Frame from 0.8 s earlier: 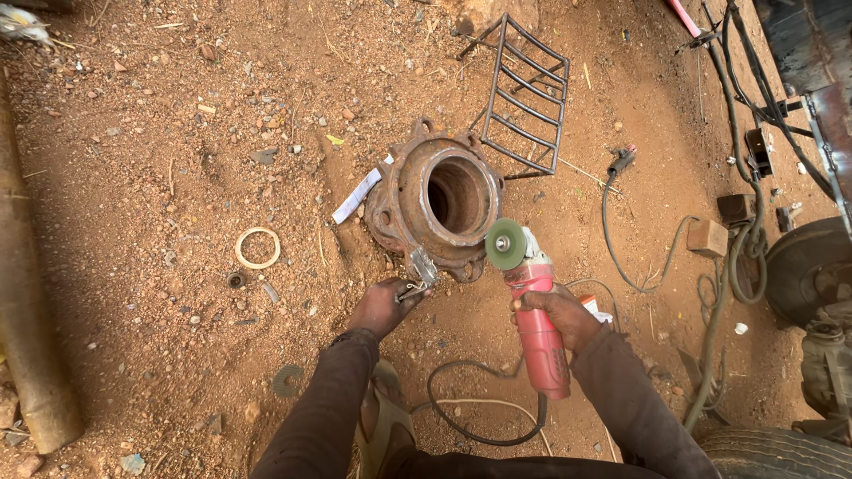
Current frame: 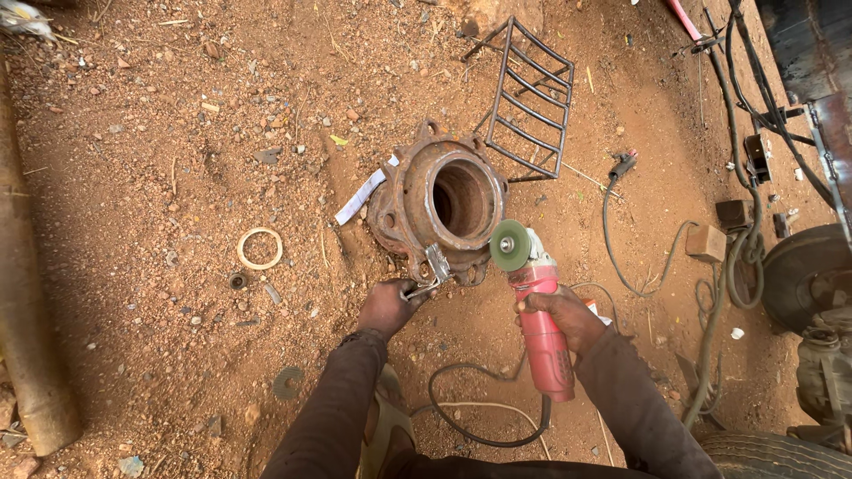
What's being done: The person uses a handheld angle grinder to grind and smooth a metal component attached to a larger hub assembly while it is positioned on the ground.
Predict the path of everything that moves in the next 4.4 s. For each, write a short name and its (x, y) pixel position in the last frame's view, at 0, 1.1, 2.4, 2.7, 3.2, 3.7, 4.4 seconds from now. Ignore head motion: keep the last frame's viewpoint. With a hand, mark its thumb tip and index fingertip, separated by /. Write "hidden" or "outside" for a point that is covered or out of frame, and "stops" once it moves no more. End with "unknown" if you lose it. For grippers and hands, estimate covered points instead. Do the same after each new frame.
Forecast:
small metal bracket with rod: (434, 271) (437, 272) (438, 272) (437, 272) (422, 284) (450, 266) (451, 268)
left hand: (428, 295)/(417, 291) (429, 297)/(415, 293) (430, 297)/(411, 294) (430, 301)/(415, 298) (414, 304)/(411, 289) (441, 290)/(410, 273) (552, 409)/(561, 388)

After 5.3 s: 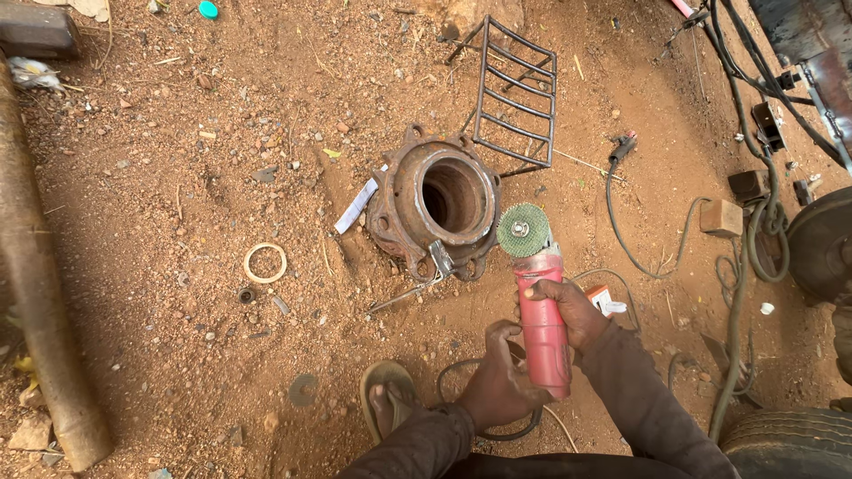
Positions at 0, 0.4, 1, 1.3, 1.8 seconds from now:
red angle grinder with green disc: (539, 293) (541, 293) (536, 284) (490, 299) (611, 476)
left hand: (561, 396)/(516, 326) (554, 390)/(545, 342) (575, 374)/(567, 333) (519, 388)/(507, 374) outside
right hand: (532, 294)/(525, 287) (537, 294)/(525, 287) (523, 291)/(519, 287) (487, 303)/(486, 298) outside/(594, 476)

